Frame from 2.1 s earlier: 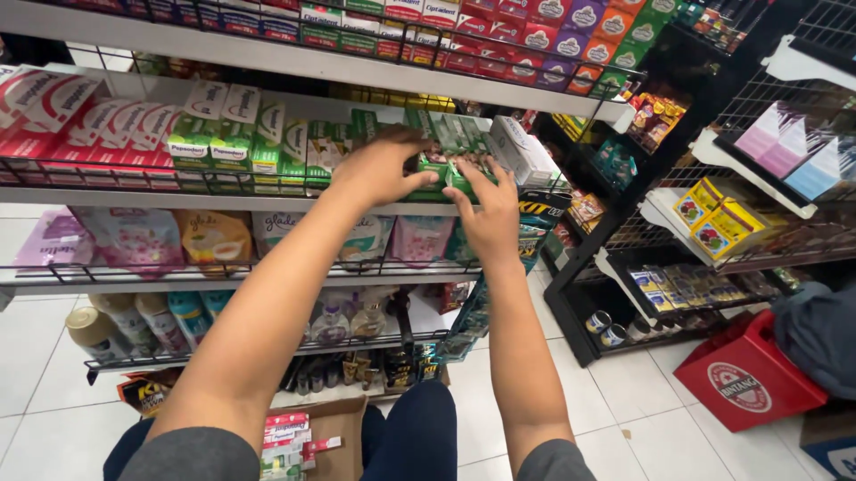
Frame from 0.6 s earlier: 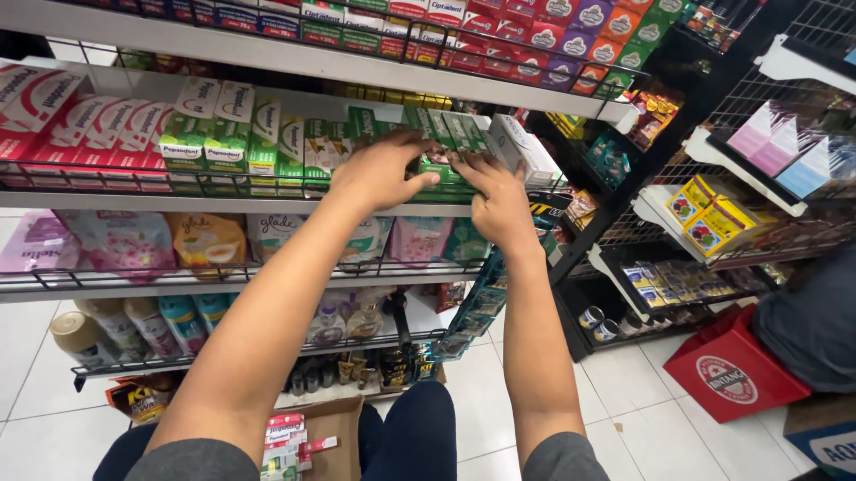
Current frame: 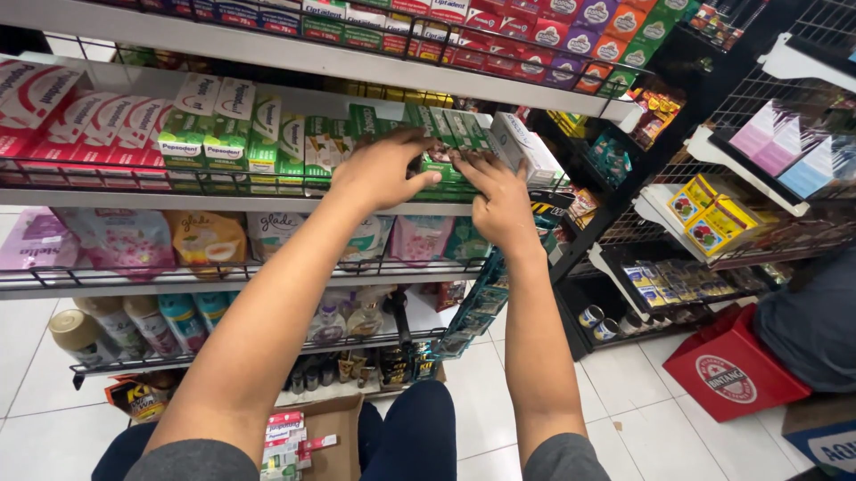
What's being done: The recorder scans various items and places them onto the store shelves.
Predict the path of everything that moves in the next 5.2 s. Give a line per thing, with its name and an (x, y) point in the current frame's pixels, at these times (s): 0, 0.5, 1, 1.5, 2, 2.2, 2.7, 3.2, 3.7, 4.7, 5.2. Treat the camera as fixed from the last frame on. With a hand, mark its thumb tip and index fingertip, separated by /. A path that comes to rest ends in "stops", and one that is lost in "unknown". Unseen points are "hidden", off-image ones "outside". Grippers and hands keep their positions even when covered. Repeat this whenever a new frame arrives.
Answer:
black handheld barcode scanner: (400, 309) (400, 309) (400, 309) (400, 309) (400, 309) (400, 309) (400, 309) (400, 309) (400, 309) (409, 319) (378, 371)
green Closeup toothpaste box: hidden hidden hidden hidden hidden hidden hidden outside outside (307, 438) (228, 421)
left hand: (437, 180)/(433, 142) (439, 177)/(437, 137) (439, 180)/(436, 139) (439, 181)/(435, 138) (428, 267)/(433, 240) (401, 387)/(408, 375) (324, 480)/(320, 478) outside outside (310, 411)/(323, 410) (241, 397)/(229, 404)
right hand: (483, 197)/(455, 158) (501, 196)/(493, 151) (502, 196)/(491, 158) (499, 196)/(492, 154) (478, 321)/(482, 298) (444, 368)/(457, 344) (445, 387)/(452, 382) (436, 376)/(437, 371) (413, 375)/(416, 369) (437, 324)/(449, 320) (410, 414)/(412, 384)

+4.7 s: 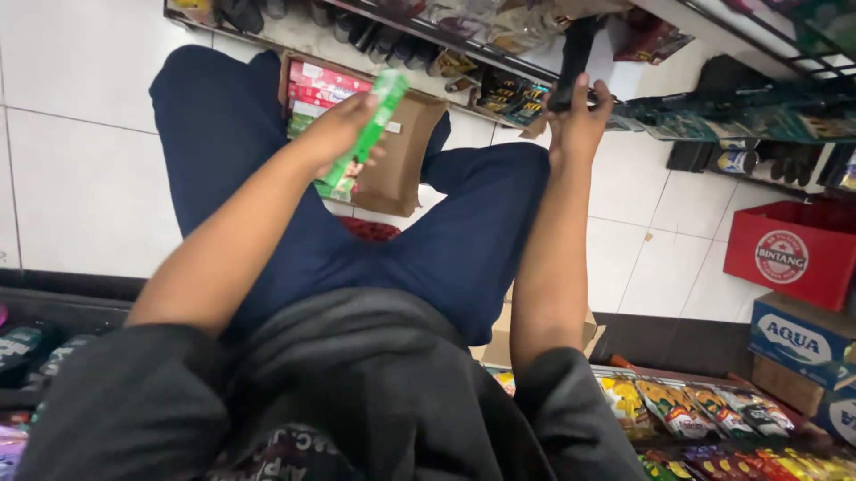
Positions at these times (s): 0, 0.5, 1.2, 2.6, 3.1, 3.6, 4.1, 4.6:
black handheld barcode scanner: (575, 60) (537, 155) (359, 183) (577, 166) (592, 53) (608, 70) (612, 117) (612, 117)
green Closeup toothpaste box: (364, 131) (274, 58) (281, 84) (371, 79) (424, 109) (556, 176) hidden hidden
left hand: (379, 103)/(391, 106) (297, 33)/(277, 31) (313, 70)/(282, 24) (386, 120)/(356, 53) (416, 134)/(448, 85) (459, 162)/(540, 144) (545, 190)/(650, 202) outside
right hand: (584, 80)/(596, 80) (496, 182)/(514, 146) (449, 154)/(458, 113) (550, 158)/(562, 139) (563, 49)/(576, 58) (559, 66)/(599, 61) (499, 129)/(529, 111) (738, 243)/outside

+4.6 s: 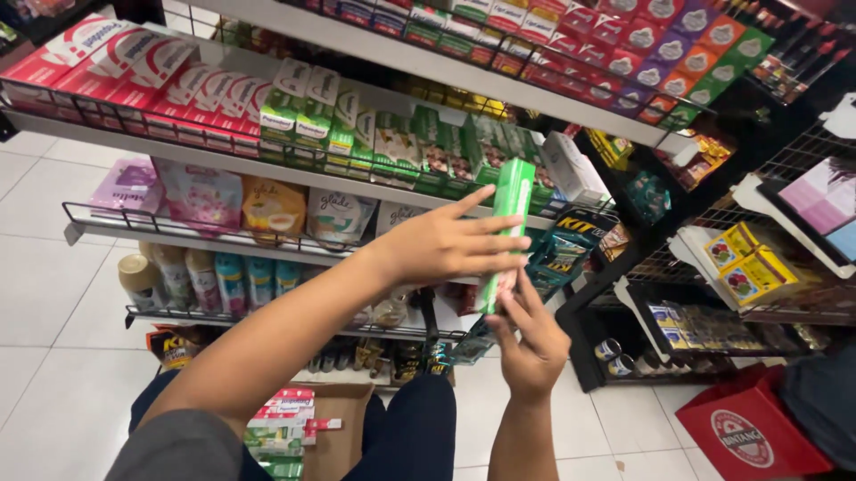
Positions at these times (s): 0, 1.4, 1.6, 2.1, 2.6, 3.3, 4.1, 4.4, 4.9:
green Closeup toothpaste box: (506, 234) (516, 139) (511, 135) (511, 135) (511, 135) (511, 135) hidden hidden hidden
left hand: (486, 263)/(524, 259) (472, 206)/(490, 129) (472, 205)/(490, 128) (476, 203)/(485, 122) (476, 203)/(485, 122) (464, 234)/(481, 175) (327, 420)/(323, 419) (305, 469)/(302, 472) outside/(303, 478)
right hand: (489, 312)/(511, 285) (520, 168)/(523, 148) (536, 165)/(541, 145) (557, 183)/(548, 153) (551, 188)/(533, 164) (553, 286)/(561, 252) (431, 376)/(437, 377) (426, 372)/(434, 375) (420, 370)/(427, 373)

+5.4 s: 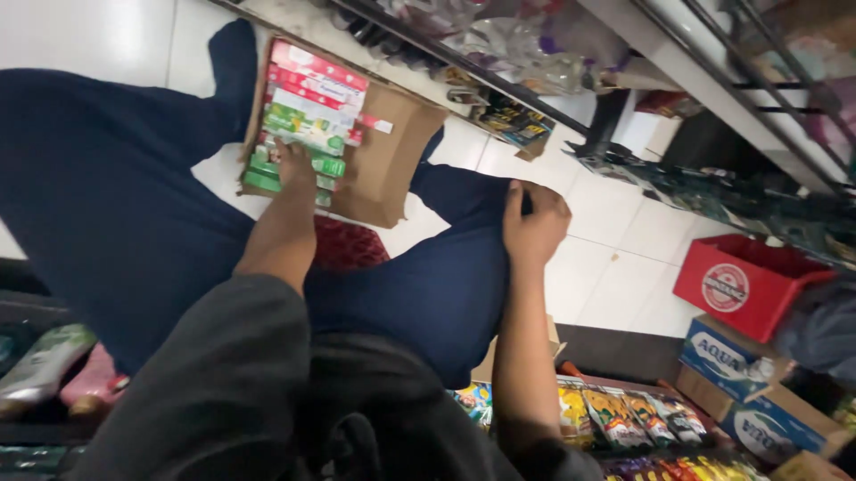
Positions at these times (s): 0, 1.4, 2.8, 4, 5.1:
black handheld barcode scanner: (605, 120) (578, 261) (481, 251) (607, 118) (696, 336)
green Closeup toothpaste box: (294, 168) (410, 137) (390, 175) (442, 213) outside
left hand: (307, 175)/(307, 153) (386, 166)/(380, 130) (375, 175)/(396, 173) (416, 217)/(438, 189) unknown
right hand: (517, 182)/(524, 184) (532, 255)/(566, 233) (470, 263)/(493, 242) (589, 134)/(621, 121) outside

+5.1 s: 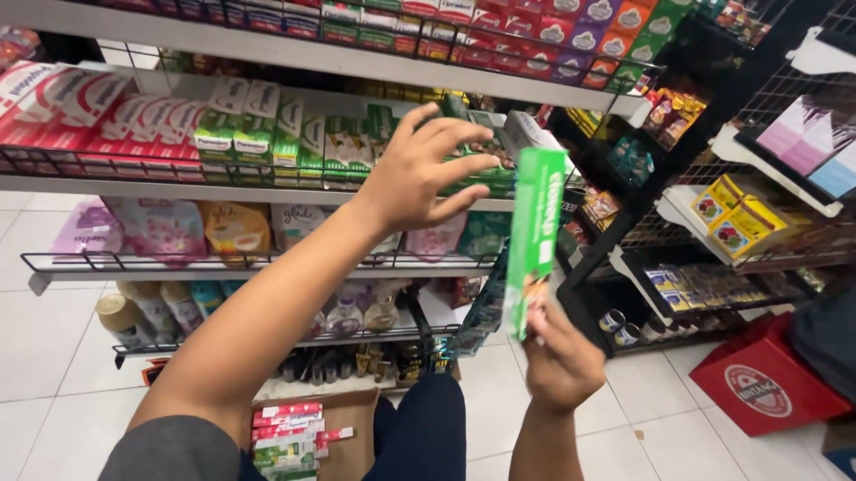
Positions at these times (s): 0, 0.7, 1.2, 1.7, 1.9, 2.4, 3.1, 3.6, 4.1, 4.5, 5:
green Closeup toothpaste box: (535, 240) (493, 141) (488, 133) (482, 133) (480, 134) (479, 133) (476, 134) hidden hidden hidden hidden
left hand: (483, 195)/(492, 161) (466, 192)/(475, 136) (470, 196)/(478, 137) (471, 198)/(480, 138) (470, 198)/(479, 138) (470, 199)/(480, 138) (476, 197)/(465, 122) (419, 359)/(432, 347) (344, 456)/(344, 456) outside outside
right hand: (523, 325)/(535, 311) (506, 179)/(512, 154) (503, 169)/(505, 144) (501, 170)/(503, 146) (501, 170)/(504, 146) (502, 170)/(503, 147) (531, 166)/(538, 139) (441, 350)/(446, 336) (443, 374)/(450, 375) (437, 368)/(445, 370) (423, 365)/(430, 364)

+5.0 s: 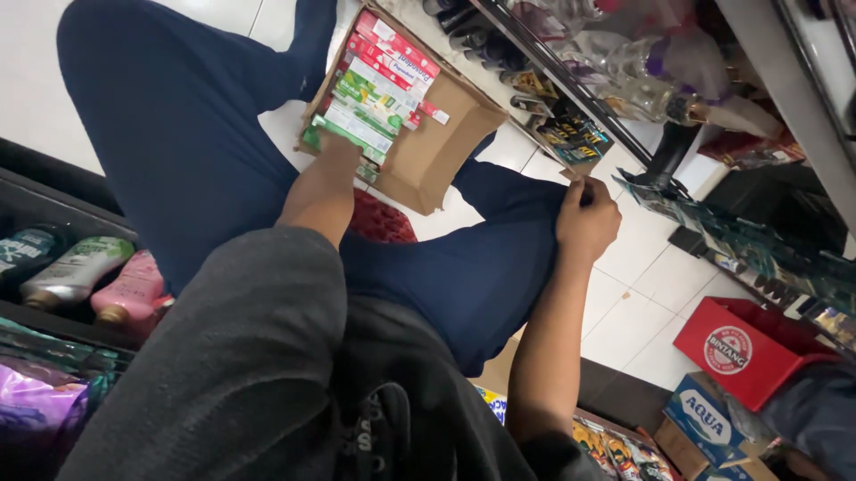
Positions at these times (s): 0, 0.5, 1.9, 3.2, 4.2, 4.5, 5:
black handheld barcode scanner: (670, 152) (670, 152) (550, 219) (486, 241) (685, 143) (700, 153) (719, 152)
green Closeup toothpaste box: (337, 154) (337, 150) (450, 105) (450, 111) (478, 146) (476, 139) (534, 185)
left hand: (354, 159)/(353, 148) (350, 145)/(347, 133) (484, 52)/(481, 64) (465, 33)/(486, 65) (492, 93)/(480, 92) (495, 88)/(482, 90) (576, 107)/(551, 96)
right hand: (579, 179)/(582, 181) (582, 184)/(587, 185) (522, 227)/(541, 203) (492, 252)/(490, 216) (656, 142)/(675, 146) (649, 154)/(689, 155) (494, 265)/(534, 226)

